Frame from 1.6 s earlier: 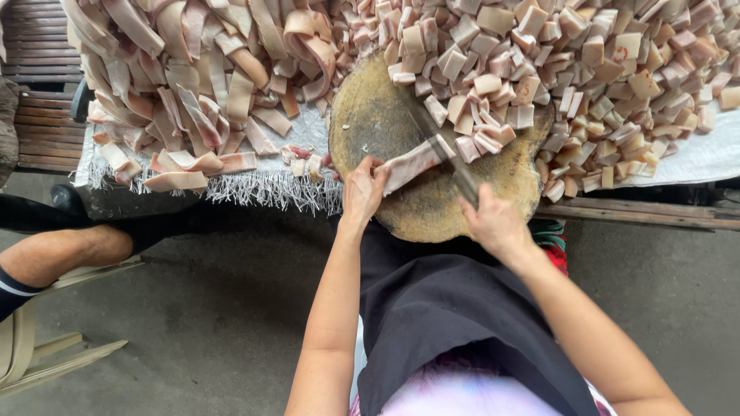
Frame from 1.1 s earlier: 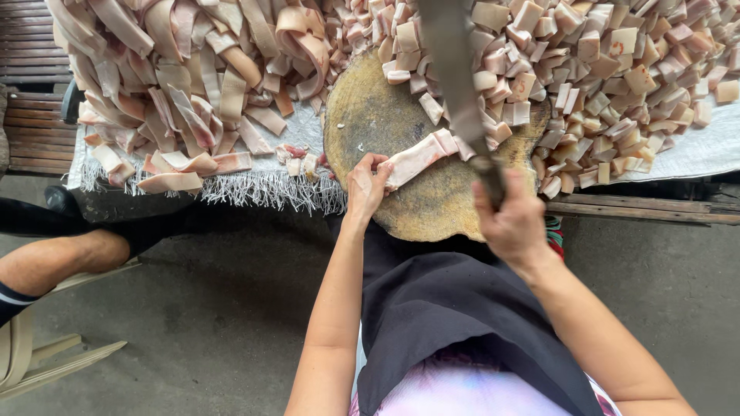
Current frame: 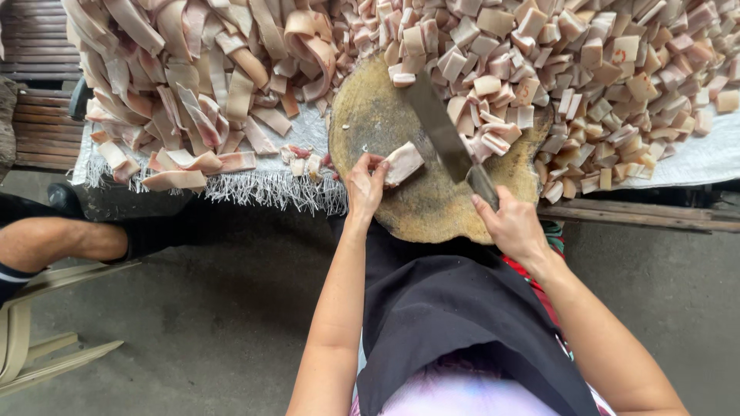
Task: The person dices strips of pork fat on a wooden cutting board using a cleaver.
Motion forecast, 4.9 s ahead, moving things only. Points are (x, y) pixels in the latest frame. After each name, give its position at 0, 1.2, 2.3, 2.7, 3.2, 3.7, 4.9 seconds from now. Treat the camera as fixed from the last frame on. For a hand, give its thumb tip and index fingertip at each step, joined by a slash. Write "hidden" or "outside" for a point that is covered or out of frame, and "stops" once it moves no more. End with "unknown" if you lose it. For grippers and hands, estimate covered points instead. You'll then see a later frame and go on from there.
steel cleaver: (443, 133) (410, 145) (400, 102) (415, 142) (498, 105) (436, 148) (455, 132)
long wavy pork fat strip: (314, 55) (314, 55) (314, 55) (314, 55) (314, 55) (314, 55) (266, 78)
left hand: (384, 162)/(382, 160) (392, 154)/(388, 153) (378, 157)/(368, 143) (398, 160)/(389, 143) (429, 137)/(411, 113) (330, 91)/(327, 81) (238, 60)/(260, 59)
right hand: (474, 197)/(488, 198) (442, 204)/(460, 198) (444, 205)/(455, 189) (452, 204)/(461, 209) (512, 199)/(515, 203) (475, 218)/(488, 217) (483, 198)/(501, 197)

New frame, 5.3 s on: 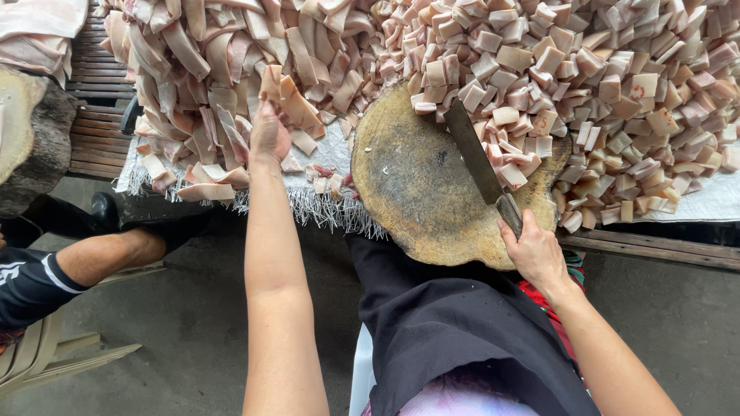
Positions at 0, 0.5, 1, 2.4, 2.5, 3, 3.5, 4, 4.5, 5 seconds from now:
steel cleaver: (476, 158) (477, 156) (477, 154) (457, 142) (466, 121) (436, 156) (430, 147) (475, 125) (449, 159) (436, 151)
long wavy pork fat strip: (291, 102) (231, 53) (432, 182) (403, 196) (409, 192) (405, 189) (421, 188) (423, 186) (422, 190) (430, 188)
left hand: (269, 90)/(278, 81) (221, 39)/(245, 38) (395, 155)/(386, 144) (373, 204)/(369, 204) (378, 201)/(374, 201) (383, 196)/(378, 196) (398, 189)/(394, 189) (407, 194)/(402, 190) (410, 195)/(404, 193) (416, 192)/(411, 188)
right hand: (501, 222)/(519, 225) (500, 221)/(519, 222) (500, 219)/(518, 219) (486, 208)/(500, 211) (493, 202)/(508, 202) (469, 213)/(487, 215) (460, 225)/(478, 223) (500, 205)/(516, 208) (479, 222)/(494, 224) (464, 228)/(481, 230)

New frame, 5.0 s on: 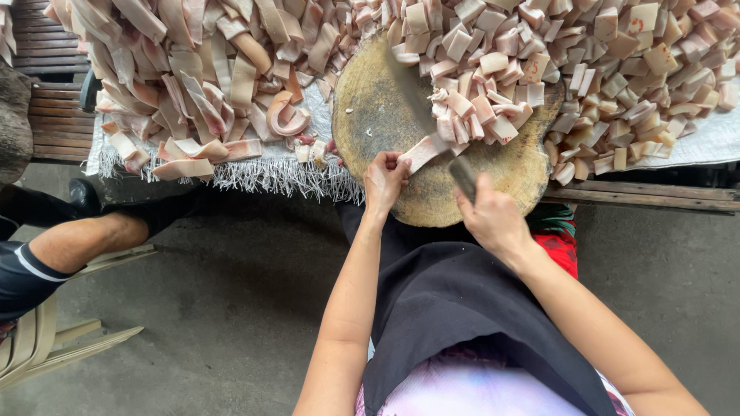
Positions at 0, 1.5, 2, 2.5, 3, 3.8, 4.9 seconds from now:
steel cleaver: (425, 113) (572, 90) (517, 120) (436, 129) (481, 120) (470, 94) (426, 133)
long narrow pork fat strip: (284, 116) (284, 116) (284, 116) (279, 119) (304, 115) (403, 156) (400, 168)
bunch of diced pork fat: (458, 121) (492, 79) (465, 48) hidden hidden hidden hidden
left hand: (406, 159)/(400, 156) (486, 108)/(470, 67) (438, 86)/(449, 6) (272, 118)/(245, 117) (299, 111)/(307, 102) (362, 180)/(359, 173) (364, 186)/(361, 182)
right hand: (459, 193)/(475, 193) (567, 195)/(573, 202) (531, 210)/(541, 205) (475, 188)/(487, 184) (514, 185)/(535, 178) (499, 176)/(515, 175) (456, 186)/(476, 181)

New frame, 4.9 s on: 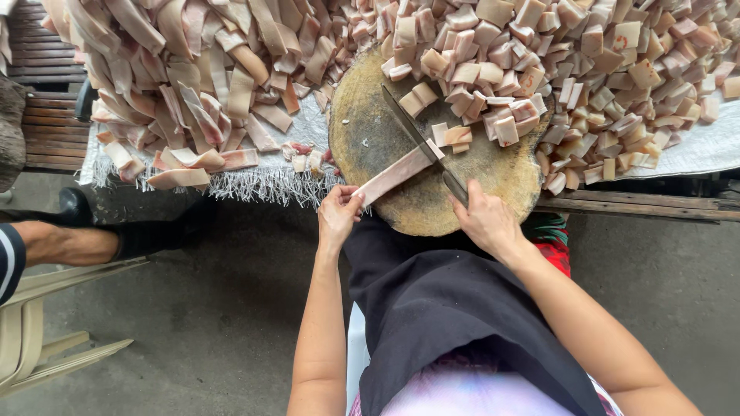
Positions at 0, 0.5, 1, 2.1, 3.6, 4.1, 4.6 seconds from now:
steel cleaver: (421, 141) (453, 78) (453, 95) (418, 138) (424, 178) (463, 142) (459, 130)
long narrow pork fat strip: (395, 174) (403, 165) (402, 164) (409, 166) hidden hidden hidden
short red-streaked pork fat strip: (320, 60) (320, 60) (320, 60) (320, 60) (320, 60) (322, 51) (305, 77)
bunch of diced pork fat: hidden hidden (444, 141) (444, 141) (444, 141) (483, 128) (487, 131)
left hand: (360, 193)/(356, 189) (374, 182)/(370, 178) (380, 178)/(376, 174) (397, 170)/(393, 169) (295, 151)/(286, 145) (330, 77)/(312, 47) (304, 84)/(301, 92)
right hand: (451, 192)/(470, 187) (479, 180)/(496, 177) (483, 181)/(497, 183) (451, 197)/(466, 197) (467, 223)/(482, 212) (493, 203)/(513, 201) (492, 193)/(511, 190)

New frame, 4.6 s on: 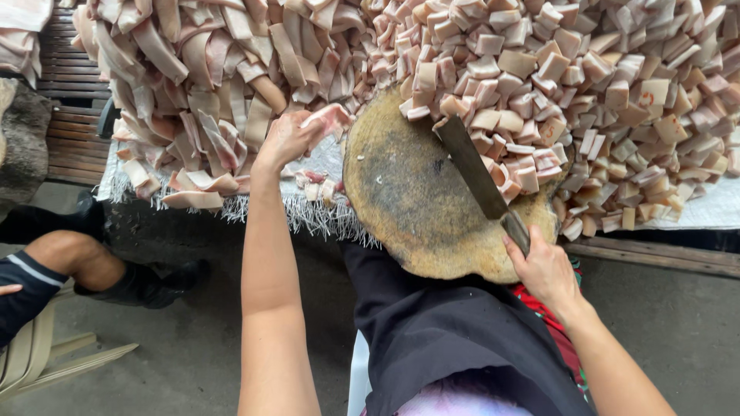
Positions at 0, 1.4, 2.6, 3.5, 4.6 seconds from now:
steel cleaver: (474, 173) (464, 132) (422, 186) (478, 152) (441, 190)
short red-streaked pork fat strip: (324, 121) (421, 203) (422, 207) (413, 207) hidden
bunch of diced pork fat: hidden (454, 194) (454, 194) (455, 184) (444, 165)
left hand: (322, 123)/(319, 129) (406, 205)/(403, 196) (422, 202)/(415, 190) (412, 204)/(410, 189) (356, 186)/(341, 167)
right hand: (506, 240)/(526, 237) (494, 229)/(509, 226) (454, 249)/(475, 243) (498, 232)/(507, 229) (481, 261)/(494, 252)

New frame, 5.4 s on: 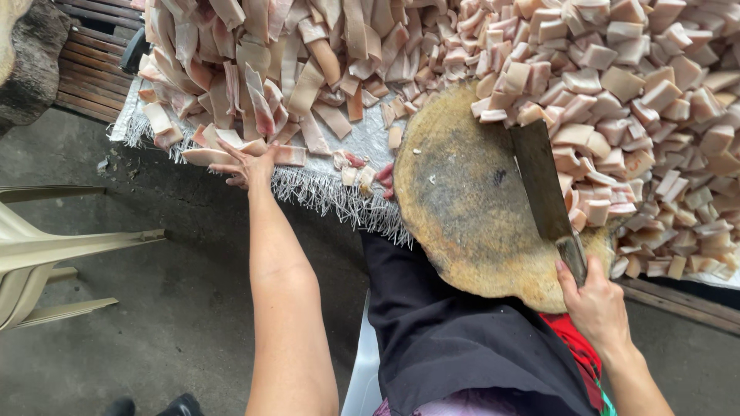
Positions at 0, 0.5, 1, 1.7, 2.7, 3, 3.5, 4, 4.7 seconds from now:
steel cleaver: (543, 188) (543, 185) (541, 186) (547, 187) (548, 185) (549, 183) (553, 199) (518, 188) (583, 181)
flat pink pork fat strip: (286, 155) (282, 164) (239, 175) (495, 185) (457, 188) (462, 184) (478, 197) (474, 212) (481, 228)
white tapered pork fat strip: (240, 143) (233, 147) (220, 139) hidden (418, 166) stops
tan pork skin strip: (210, 157) (209, 164) (201, 160) (251, 173) stops
left hand: (278, 145)/(216, 140) (267, 149)/(242, 144) (237, 143)/(213, 144) (475, 184)/(489, 173) (412, 197)/(411, 188) (452, 214)/(436, 194) (434, 207)/(435, 194) (436, 210)/(437, 198) (438, 229)/(436, 219)
right hand: (559, 264)/(579, 264) (558, 262)/(578, 262) (557, 263)/(578, 264) (566, 269)/(585, 267) (564, 265)/(584, 264) (565, 264)/(584, 264) (576, 283)/(588, 280) (537, 261)/(559, 258) (596, 292)/(607, 285)

